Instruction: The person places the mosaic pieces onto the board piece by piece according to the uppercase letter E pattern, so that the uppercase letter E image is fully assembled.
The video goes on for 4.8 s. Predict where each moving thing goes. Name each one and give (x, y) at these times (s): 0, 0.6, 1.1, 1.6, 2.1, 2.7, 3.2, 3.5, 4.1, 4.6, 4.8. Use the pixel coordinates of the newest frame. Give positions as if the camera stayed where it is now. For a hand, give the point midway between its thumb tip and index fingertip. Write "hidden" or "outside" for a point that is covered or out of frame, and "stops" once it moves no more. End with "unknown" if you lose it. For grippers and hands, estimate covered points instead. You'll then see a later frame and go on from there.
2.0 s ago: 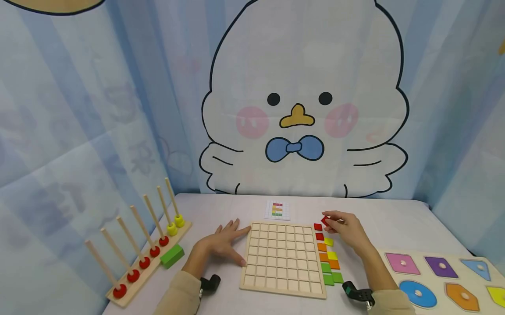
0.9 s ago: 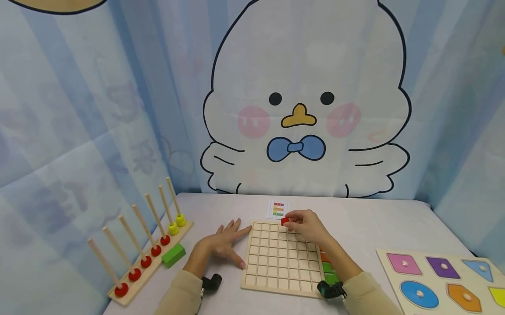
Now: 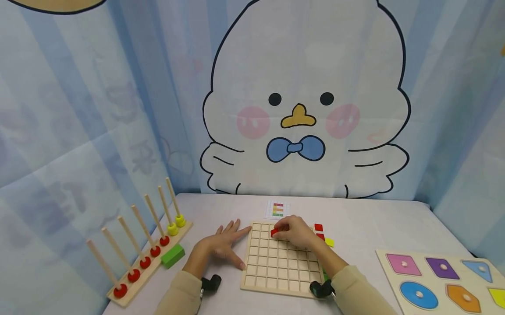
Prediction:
red square tile: (319, 227) (319, 227) (319, 227) (319, 227) (319, 227) (319, 227) (319, 227) (319, 227) (319, 218) (309, 213) (303, 215)
right hand: (274, 231) (273, 233) (274, 233) (285, 220) (305, 212) (317, 220) (317, 225) (317, 225) (320, 214) (310, 211) (304, 214)

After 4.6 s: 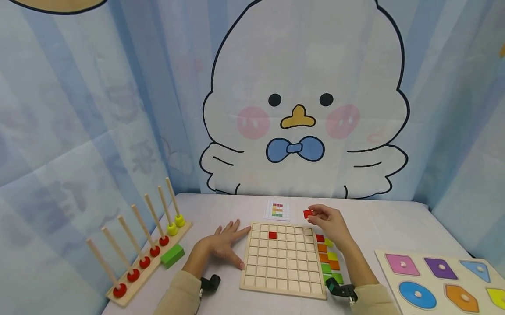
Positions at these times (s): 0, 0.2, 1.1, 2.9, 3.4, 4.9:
red square tile: (309, 214) (302, 215) (282, 232) (282, 236) stops
right hand: (310, 211) (303, 214) (283, 230) (292, 222) (304, 216) (318, 235)

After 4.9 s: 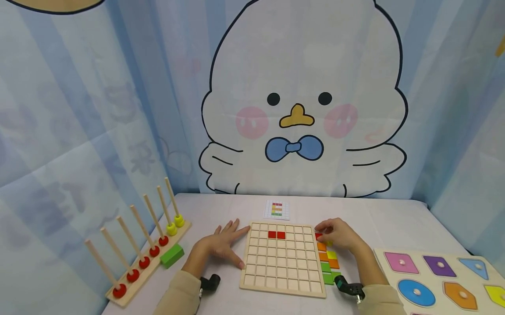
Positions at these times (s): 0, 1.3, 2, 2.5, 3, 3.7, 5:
red square tile: (319, 236) (312, 220) (301, 219) (293, 228) (290, 234) stops
right hand: (317, 234) (313, 217) (303, 217) (295, 226) (291, 232) (291, 233) (316, 222)

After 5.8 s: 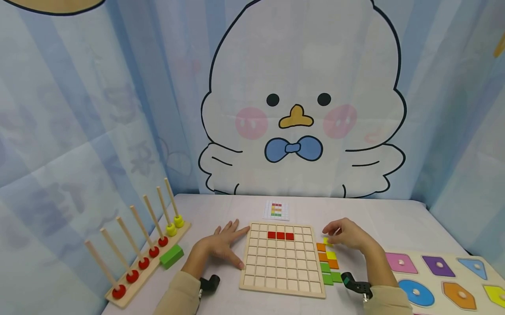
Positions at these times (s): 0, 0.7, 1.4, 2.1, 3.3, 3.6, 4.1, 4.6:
yellow square tile: (327, 241) (327, 241) (324, 227) (303, 216) (272, 228) (271, 236) (271, 242) (271, 242)
right hand: (326, 237) (325, 240) (323, 224) (305, 216) (274, 228) (273, 235) (272, 241) (273, 241)

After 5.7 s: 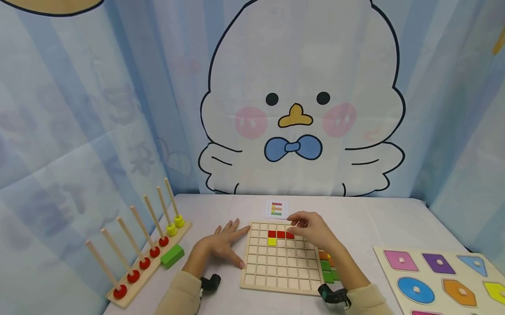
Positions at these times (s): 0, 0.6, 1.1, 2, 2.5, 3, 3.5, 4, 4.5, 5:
orange square tile: (321, 245) (321, 245) (321, 245) (320, 245) (321, 245) (320, 243) (321, 231) (308, 220) (295, 221) (280, 228)
right hand: (289, 225) (312, 222) (318, 233) (319, 243) (319, 243) (319, 242) (320, 226) (310, 217) (296, 219) (282, 228)

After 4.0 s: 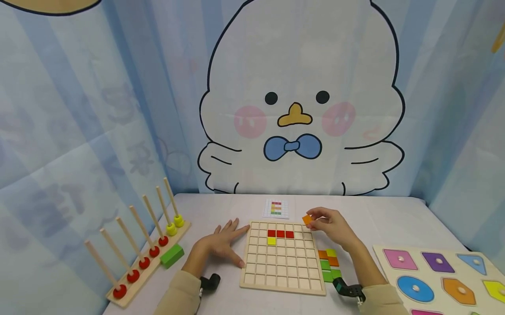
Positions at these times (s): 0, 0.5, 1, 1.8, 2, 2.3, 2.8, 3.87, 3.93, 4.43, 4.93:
orange square tile: (308, 220) (294, 220) (280, 228) (272, 246) (272, 247) stops
right hand: (310, 217) (296, 219) (282, 227) (274, 245) (274, 247) (274, 248) (274, 248) (286, 231) (288, 230) (301, 226) (311, 232)

